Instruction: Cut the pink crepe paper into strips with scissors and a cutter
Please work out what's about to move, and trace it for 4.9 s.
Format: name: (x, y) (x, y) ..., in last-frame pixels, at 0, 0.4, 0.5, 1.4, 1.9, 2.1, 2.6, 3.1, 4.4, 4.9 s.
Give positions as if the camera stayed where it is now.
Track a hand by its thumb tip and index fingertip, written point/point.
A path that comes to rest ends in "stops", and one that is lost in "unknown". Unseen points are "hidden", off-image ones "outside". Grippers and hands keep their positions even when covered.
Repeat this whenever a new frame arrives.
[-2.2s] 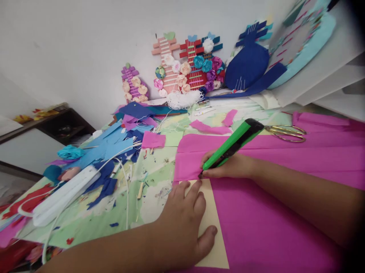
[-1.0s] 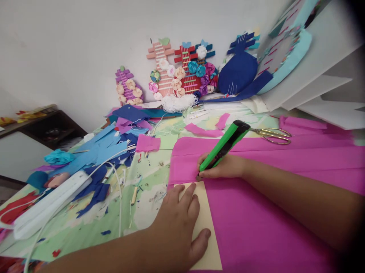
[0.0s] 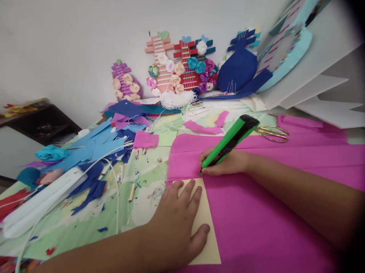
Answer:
green and black box cutter: (230, 142) (227, 139) (230, 135) (227, 142) (222, 148) (223, 141) (222, 139) (225, 136) (218, 140) (219, 142)
right hand: (202, 174)/(202, 172) (204, 171)/(203, 170) (204, 165)/(203, 163) (198, 165)/(208, 167) (195, 172)/(210, 170) (196, 169)/(209, 167) (196, 166)/(209, 168) (197, 162)/(212, 166) (194, 170)/(208, 171) (195, 175)/(209, 175)

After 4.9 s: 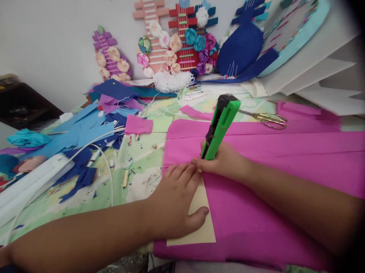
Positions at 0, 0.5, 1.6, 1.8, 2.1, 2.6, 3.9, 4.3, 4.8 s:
green and black box cutter: (220, 127) (238, 123) (242, 118) (241, 119) (241, 120) (244, 119) (242, 125) (246, 129) (256, 131)
pale yellow paper square: (190, 206) (189, 205) (189, 201) (187, 198) (185, 198) (185, 196) (119, 177) stops
left hand: (205, 209)/(203, 173) (203, 205)/(199, 174) (206, 246)/(202, 188) (200, 263)/(206, 201) (207, 224)/(205, 185) (205, 197)/(200, 166) (214, 225)/(208, 180) (214, 222)/(203, 175) (214, 225)/(200, 177)
right hand: (193, 161)/(207, 161) (197, 152)/(208, 154) (207, 137)/(216, 143) (209, 134)/(215, 142) (210, 134)/(215, 143) (214, 132)/(215, 145) (202, 150)/(212, 160) (206, 148)/(214, 155) (205, 156)/(212, 159)

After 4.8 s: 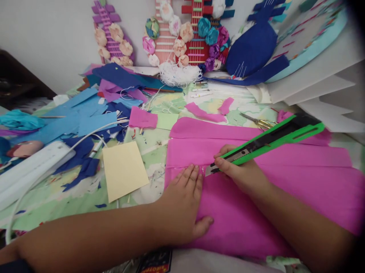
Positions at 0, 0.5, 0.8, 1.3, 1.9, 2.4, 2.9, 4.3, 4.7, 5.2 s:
green and black box cutter: (265, 143) (252, 145) (252, 143) (258, 148) (259, 151) (269, 168) (275, 163) (257, 156) (278, 157) (254, 152)
left hand: (214, 220)/(203, 176) (212, 219)/(202, 176) (209, 216)/(202, 176) (208, 215)/(202, 176) (208, 214)/(203, 177) (208, 214)/(202, 178) (207, 214)/(202, 178) (205, 215)/(206, 189) stops
right hand: (213, 159)/(218, 162) (205, 164)/(214, 166) (204, 166)/(213, 168) (201, 171)/(212, 172) (205, 174)/(219, 173) (204, 183)/(218, 181) (203, 183)/(219, 183) (203, 187)/(219, 190) (203, 187)/(218, 191) (205, 184)/(216, 188)

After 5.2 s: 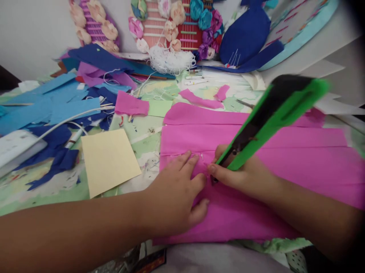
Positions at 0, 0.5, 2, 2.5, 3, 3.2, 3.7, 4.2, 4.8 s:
green and black box cutter: (262, 124) (257, 125) (287, 137) (310, 143) (283, 154) (283, 152) (287, 148) (276, 147) (269, 158)
left hand: (207, 201)/(205, 174) (205, 200)/(205, 175) (205, 199)/(204, 175) (214, 235)/(207, 216) (213, 243)/(208, 227) (212, 241)/(207, 227) (211, 239)/(205, 231) (213, 232)/(207, 226) (212, 226)/(207, 226)
right hand: (207, 168)/(219, 171) (206, 169)/(219, 174) (207, 174)/(225, 172) (216, 176)/(227, 175) (220, 178)/(234, 179) (216, 185)/(231, 183) (216, 185)/(234, 181) (221, 181)/(242, 182) (212, 188)/(229, 185)

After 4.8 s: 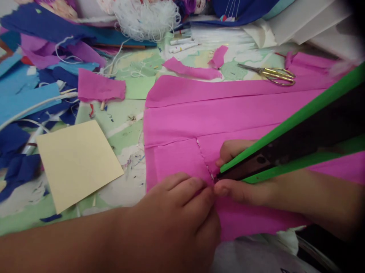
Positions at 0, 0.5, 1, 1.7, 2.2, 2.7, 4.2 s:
green and black box cutter: (299, 136) (315, 104) (358, 102) (307, 113) (283, 115) (288, 124) (328, 128)
left hand: (216, 231)/(210, 226) (216, 238)/(212, 220) (216, 237)/(208, 220) (218, 237)/(206, 223) (217, 237)/(205, 224) (217, 235)/(208, 219) (213, 236)/(209, 221)
right hand: (212, 187)/(234, 179) (217, 188)/(239, 177) (214, 186)/(242, 182) (212, 194)/(234, 184) (214, 191)/(229, 184) (215, 199)/(233, 189) (222, 224)/(239, 204)

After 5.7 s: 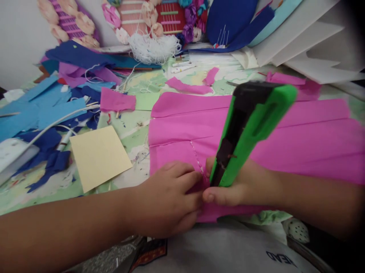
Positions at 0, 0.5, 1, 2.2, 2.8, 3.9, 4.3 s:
green and black box cutter: (246, 129) (222, 120) (237, 129) (291, 175) (267, 174) (301, 190) (283, 181)
left hand: (198, 209)/(201, 202) (202, 228)/(212, 213) (208, 236)/(200, 218) (215, 226)/(211, 207) (207, 220)/(213, 209) stops
right hand: (203, 196)/(212, 188) (201, 164)/(214, 165) (206, 187)/(220, 175) (217, 212)/(236, 209) (209, 221)/(229, 215) (213, 221)/(237, 221) (214, 227)/(235, 229)

